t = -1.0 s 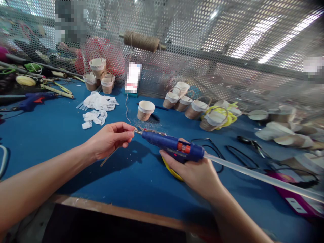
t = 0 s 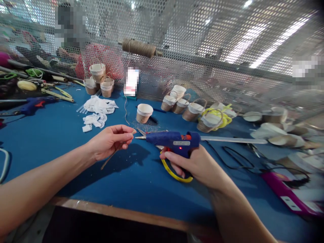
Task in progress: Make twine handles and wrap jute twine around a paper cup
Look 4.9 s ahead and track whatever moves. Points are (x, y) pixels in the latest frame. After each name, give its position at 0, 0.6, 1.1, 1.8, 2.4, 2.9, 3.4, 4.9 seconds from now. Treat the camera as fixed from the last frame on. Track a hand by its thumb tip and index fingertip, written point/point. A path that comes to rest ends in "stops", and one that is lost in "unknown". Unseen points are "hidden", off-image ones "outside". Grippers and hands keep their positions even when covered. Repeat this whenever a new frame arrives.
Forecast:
blue hot glue gun: (175, 142) (184, 131) (184, 128) (184, 138) (184, 138) (184, 138) (184, 138) (176, 124)
short piece of jute twine: (117, 150) (113, 141) (112, 145) (127, 140) (121, 151) (120, 154) (120, 149) (118, 145)
left hand: (134, 136)/(132, 133) (129, 128)/(128, 125) (130, 130)/(128, 128) (140, 142)/(138, 139) (143, 143)/(139, 142) (143, 144)/(139, 142) (143, 139)/(141, 137) (135, 136)/(134, 134)
right hand: (161, 151)/(164, 156) (174, 142)/(175, 144) (176, 129)/(184, 140) (147, 139)/(141, 138) (168, 128)/(165, 131) (152, 139)/(154, 152) (153, 136)/(154, 149) (178, 130)/(181, 126)

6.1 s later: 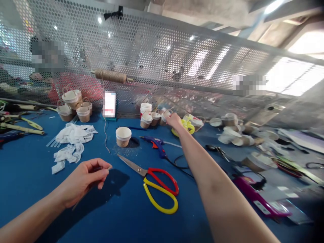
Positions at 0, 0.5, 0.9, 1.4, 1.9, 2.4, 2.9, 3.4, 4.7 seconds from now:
short piece of jute twine: (91, 186) (91, 186) (91, 186) (92, 183) (92, 184) (91, 183) (90, 190) (95, 186) (99, 190)
twine-wrapped paper cup with handle: (146, 121) (146, 121) (146, 121) (146, 121) (146, 121) (155, 121) stops
left hand: (111, 169)/(108, 170) (111, 169)/(109, 170) (111, 168)/(108, 170) (111, 168)/(108, 171) (111, 169)/(109, 171) (111, 170)/(109, 171) (112, 174)/(108, 173) (112, 186)/(111, 182) (111, 188)/(118, 191)

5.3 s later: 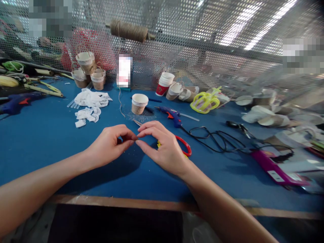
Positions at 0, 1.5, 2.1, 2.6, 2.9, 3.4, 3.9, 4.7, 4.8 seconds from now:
short piece of jute twine: (124, 140) (135, 144) (135, 143) (135, 142) (135, 142) (134, 144) (135, 142) (138, 142) (138, 141)
left hand: (132, 140)/(135, 142) (137, 145)/(135, 149) (139, 145)/(136, 145) (137, 143)/(132, 139) (136, 142)/(132, 140) (137, 142)/(133, 142) (138, 146)/(134, 146) (138, 143)/(135, 151) (138, 143)/(133, 151)
right hand: (139, 140)/(139, 139) (142, 137)/(137, 142) (142, 139)/(136, 142) (140, 143)/(138, 143) (136, 145)/(137, 144) (137, 143)/(138, 147) (141, 136)/(148, 146) (146, 127)/(140, 141) (142, 131)/(137, 134)

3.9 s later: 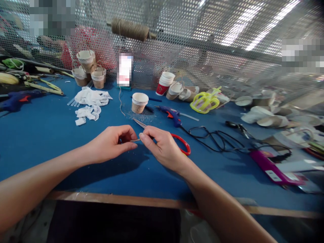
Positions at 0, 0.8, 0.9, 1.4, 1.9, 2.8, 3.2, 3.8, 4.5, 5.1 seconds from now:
left hand: (138, 144)/(134, 144) (138, 141)/(135, 149) (138, 141)/(133, 149) (139, 144)/(135, 152) (141, 144)/(133, 152) (139, 138)/(135, 149) (140, 138)/(137, 149) (140, 142)/(137, 147) (140, 141)/(137, 148) (139, 141)/(138, 151)
right hand: (141, 134)/(148, 145) (147, 125)/(139, 140) (142, 130)/(137, 132) (140, 131)/(150, 147) (139, 132)/(147, 142) (147, 126)/(143, 135) (149, 125)/(142, 134) (142, 128)/(147, 139) (141, 129)/(151, 140) (139, 130)/(149, 140)

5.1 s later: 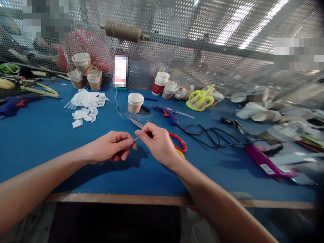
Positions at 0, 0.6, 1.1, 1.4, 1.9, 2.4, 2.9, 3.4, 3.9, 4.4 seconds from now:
blue hot glue gun: (169, 113) (169, 113) (169, 113) (169, 113) (169, 113) (177, 106) (181, 90) (171, 106) stops
short piece of jute twine: (134, 140) (134, 140) (127, 141) (131, 137) (126, 131) (128, 125) (120, 122) (112, 134) stops
left hand: (135, 140)/(134, 150) (134, 138)/(133, 150) (133, 136)/(132, 147) (133, 136)/(131, 144) (131, 129)/(129, 132) (131, 128)/(130, 127) (125, 123)/(124, 124) stops
right hand: (134, 129)/(144, 139) (135, 129)/(144, 139) (144, 119)/(149, 130) (137, 124)/(141, 135) (165, 109)/(166, 107) (169, 111)/(169, 111) (156, 129)/(150, 126) (153, 130)/(154, 135) (153, 131)/(149, 129) (153, 131)/(151, 131)

